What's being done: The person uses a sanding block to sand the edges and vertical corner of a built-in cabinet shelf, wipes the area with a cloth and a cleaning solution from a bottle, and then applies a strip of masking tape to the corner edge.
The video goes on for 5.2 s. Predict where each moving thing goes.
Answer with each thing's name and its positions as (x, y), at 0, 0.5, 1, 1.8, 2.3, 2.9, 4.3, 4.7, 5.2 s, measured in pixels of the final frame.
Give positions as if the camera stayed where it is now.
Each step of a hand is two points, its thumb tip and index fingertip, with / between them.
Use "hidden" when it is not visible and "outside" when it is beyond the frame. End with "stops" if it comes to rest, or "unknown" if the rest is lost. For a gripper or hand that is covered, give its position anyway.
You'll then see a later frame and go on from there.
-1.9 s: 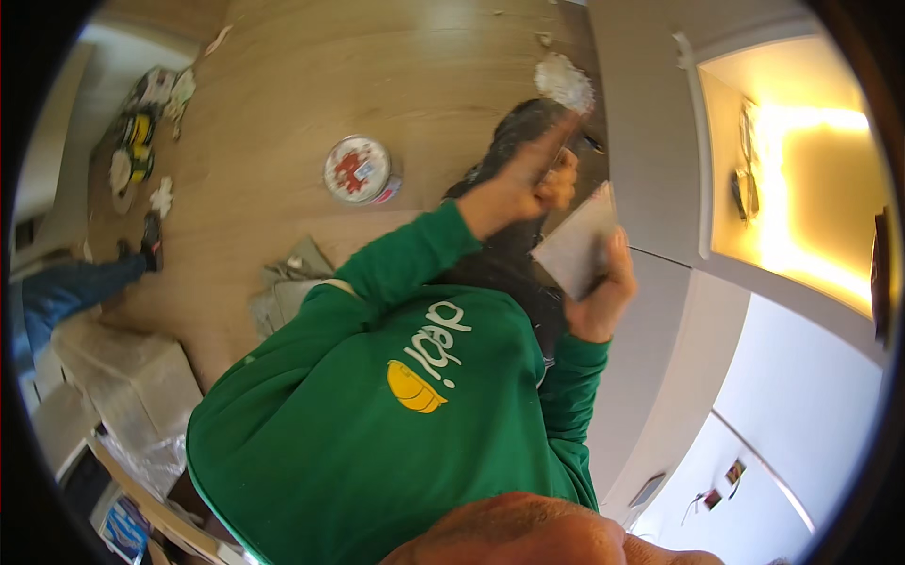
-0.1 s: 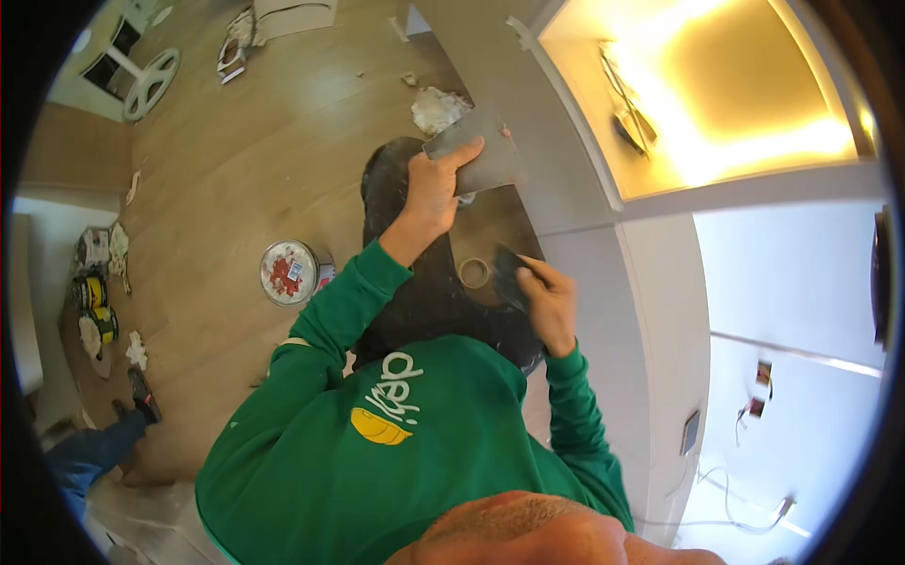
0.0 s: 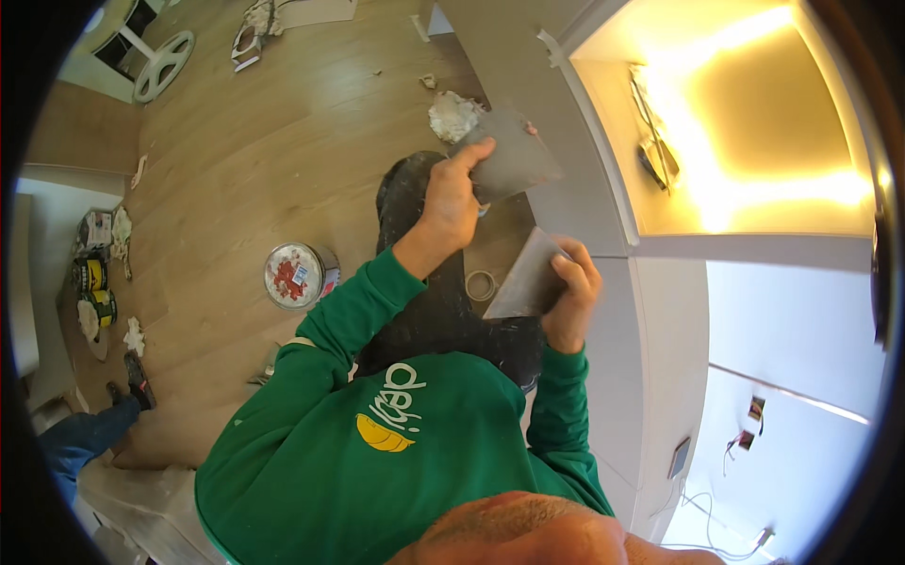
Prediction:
wide metal scraper blade with pink smear: (509, 155) (489, 119) (490, 176) (481, 153) (525, 190) (554, 225) (530, 200) (504, 166) (457, 156)
metal scraper blade with black grip: (527, 278) (530, 173) (525, 201) (510, 196) (549, 292) (557, 335) (540, 295) (523, 246) (483, 221)
small crumpled wad of masking tape: (427, 81) (427, 81) (422, 90) (412, 107) (509, 117) (554, 184) (424, 74) (507, 119) hidden
left hand: (491, 143)/(504, 143) (374, 112)/(374, 113) (429, 97)/(433, 84) (410, 89)/(416, 97) (508, 120)/(525, 102) (555, 198)/(578, 173) (436, 74)/(441, 67) (509, 119)/(521, 105) (427, 93)/(425, 99)
right hand: (553, 248)/(546, 234) (508, 121)/(493, 132) (501, 171)/(488, 179) (497, 147)/(488, 156) (552, 210)/(545, 228) (581, 257)/(580, 279) (559, 224)/(556, 247) (529, 173)/(544, 200) (483, 160)/(498, 179)

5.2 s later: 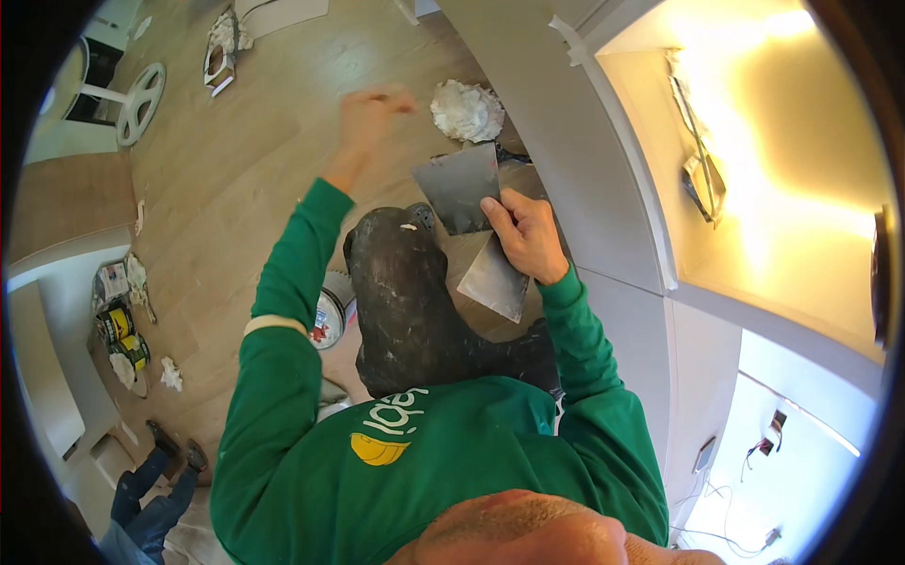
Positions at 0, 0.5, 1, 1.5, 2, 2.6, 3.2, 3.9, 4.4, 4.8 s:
wide metal scraper blade with pink smear: (460, 186) (477, 146) (504, 147) (466, 131) (461, 124) (461, 124) hidden hidden hidden hidden
metal scraper blade with black grip: (495, 280) (483, 168) (493, 172) hidden hidden hidden hidden hidden hidden hidden
white cloth rag: (465, 110) (465, 110) (458, 104) (415, 105) (509, 160) (552, 312) (667, 376) (678, 426) (680, 462) (719, 444)
plastic bottle with blue label: (492, 217) (492, 217) (492, 217) (492, 217) (492, 217) (500, 225) (554, 321) (597, 358) (567, 338) (572, 330)
tan bottle cap: hidden (505, 225) (505, 225) (505, 225) hidden hidden (586, 304) (571, 352) hidden hidden
left hand: (412, 112)/(412, 116) (387, 164)/(392, 166) (445, 115)/(447, 118) (388, 129)/(400, 130) (411, 137)/(416, 144) (491, 230)/(507, 207) (571, 320)/(554, 283) (585, 314)/(569, 321) (572, 340)/(582, 298) (575, 334)/(587, 289)
right hand: (488, 203)/(509, 222) (483, 149)/(483, 162) (506, 156)/(511, 164) (485, 117)/(499, 123) (507, 186)/(505, 175) (542, 330)/(555, 306) (516, 340)/(577, 283) (559, 373)/(609, 343) (615, 406)/(644, 371) (713, 439)/(727, 433)

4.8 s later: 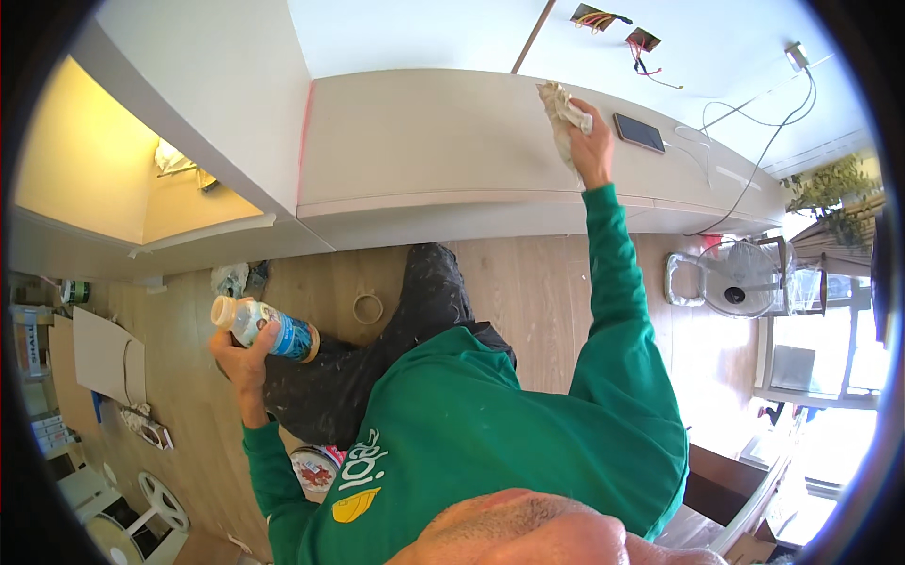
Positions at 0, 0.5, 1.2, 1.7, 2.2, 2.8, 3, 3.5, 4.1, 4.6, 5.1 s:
white cloth rag: (564, 120) (438, 269) (472, 190) (443, 260) (370, 300) (310, 275) (258, 255) (312, 274) (310, 293) (312, 294) (352, 110)
plastic bottle with blue label: (266, 328) (276, 332) (295, 318) (278, 310) (276, 318) (248, 329) (230, 340) (226, 311) (278, 335) (278, 333) (264, 342)
left hand: (268, 326)/(248, 303) (282, 333)/(258, 309) (307, 323)/(285, 291) (309, 315)/(280, 286) (304, 324)/(276, 296) (278, 331)/(248, 306) (254, 339)/(224, 321) (257, 314)/(220, 286) (271, 358)/(253, 325) (283, 353)/(263, 321) (294, 342)/(266, 325)
right hand: (573, 124)/(573, 101) (478, 237)/(457, 217) (478, 205)/(473, 185) (430, 252)/(428, 240) (347, 273)/(342, 261) (303, 285)/(311, 212) (259, 273)/(281, 185) (287, 253)/(272, 229) (323, 318)/(299, 313) (332, 309)/(294, 309) (344, 114)/(343, 104)

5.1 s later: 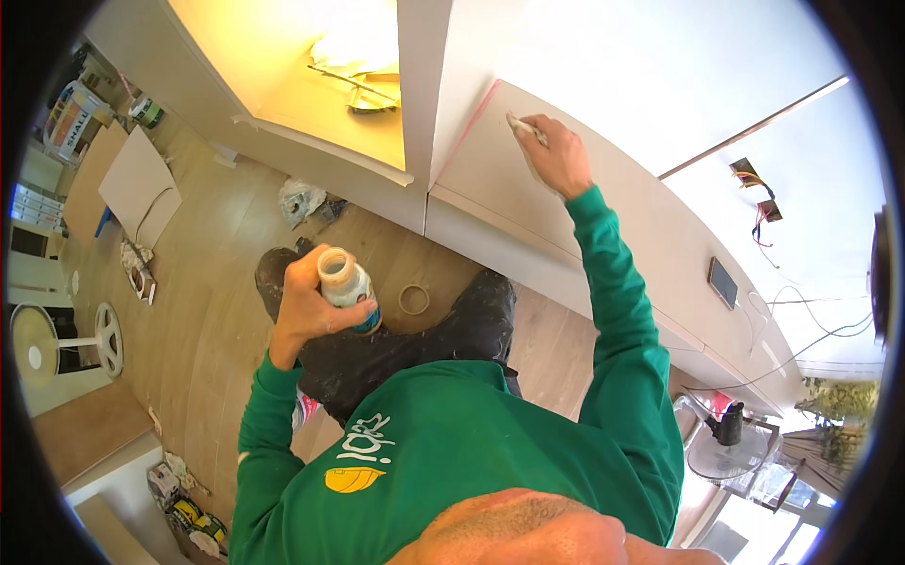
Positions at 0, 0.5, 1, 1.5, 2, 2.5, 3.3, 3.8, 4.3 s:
white cloth rag: (529, 131) (556, 154) (567, 135) (551, 174) (566, 130) (540, 187) (547, 183) (555, 139) (512, 148)
plastic bottle with blue label: (348, 290) (344, 303) (337, 308) (341, 306) (338, 311) (341, 306) (340, 297) (334, 308) (338, 296)
left hand: (368, 303)/(351, 272) (358, 312)/(344, 286) (350, 315)/(335, 290) (356, 314)/(340, 291) (352, 317)/(337, 294) (356, 313)/(340, 291) (352, 304)/(337, 281) (347, 310)/(332, 289) (352, 300)/(337, 278)
right hand: (522, 131)/(523, 121) (492, 135)/(482, 125) (513, 102)/(502, 93) (489, 157)/(473, 144) (507, 97)/(498, 90) (475, 181)/(456, 167) (484, 147)/(479, 142) (493, 107)/(489, 103) (495, 118)/(492, 119)

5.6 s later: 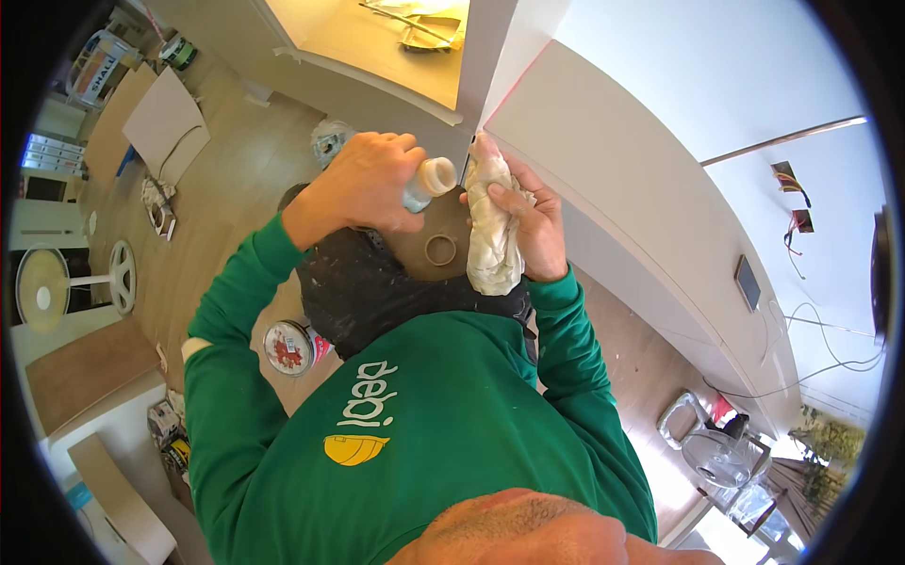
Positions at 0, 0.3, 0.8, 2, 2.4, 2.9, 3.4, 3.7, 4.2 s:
white cloth rag: (491, 219) (478, 225) (455, 234) (513, 112) (531, 93) (546, 107) (499, 193) (489, 158) (517, 120)
plastic bottle with blue label: (421, 185) (427, 193) (397, 218) (351, 241) (351, 241) (352, 235) (340, 242) stops
left hand: (412, 211)/(403, 174) (403, 207)/(400, 177) (395, 237)/(390, 201) (369, 246)/(356, 225) (368, 246)/(354, 226) (366, 241)/(354, 219) (356, 245)/(342, 224) stops
right hand: (489, 192)/(484, 153) (472, 205)/(473, 158) (449, 219)/(449, 170) (518, 77)/(519, 77) (538, 60)/(539, 59) (539, 68)/(545, 64) (492, 137)/(496, 136) (507, 102)/(508, 99) (522, 77)/(526, 78)

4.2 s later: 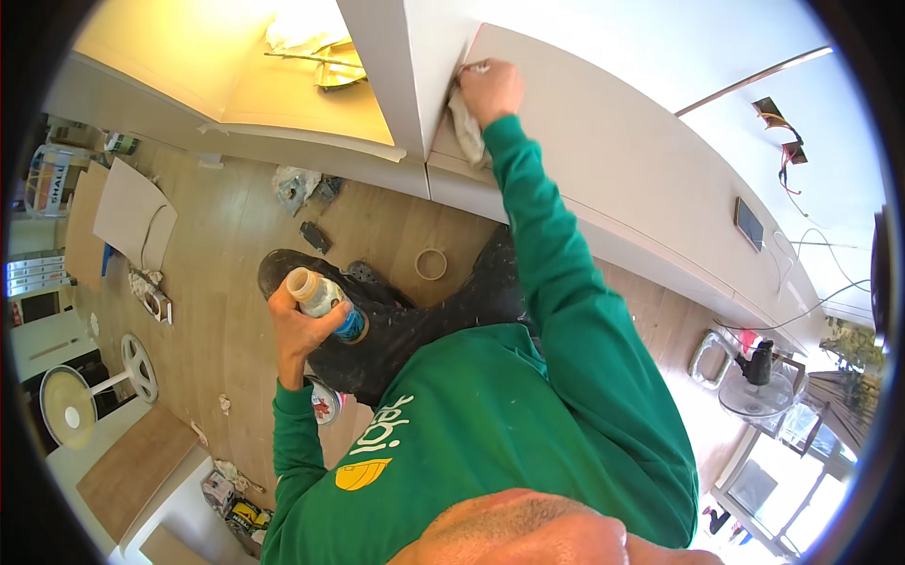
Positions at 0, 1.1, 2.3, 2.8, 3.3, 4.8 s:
white cloth rag: (467, 124) (438, 180) (456, 159) (515, 203) (569, 157) (438, 165)
plastic bottle with blue label: (327, 304) (327, 305) (320, 313) (335, 310) (352, 311) (347, 299)
left hand: (342, 304)/(323, 284) (342, 302)/(323, 281) (334, 306)/(314, 291) (353, 310)/(331, 290) (367, 311)/(348, 289) (364, 301)/(343, 283)
right hand: (458, 77)/(463, 75) (438, 118)/(444, 117) (450, 101)/(455, 102) (526, 170)/(526, 143) (578, 167)/(598, 152) (446, 126)/(450, 106)

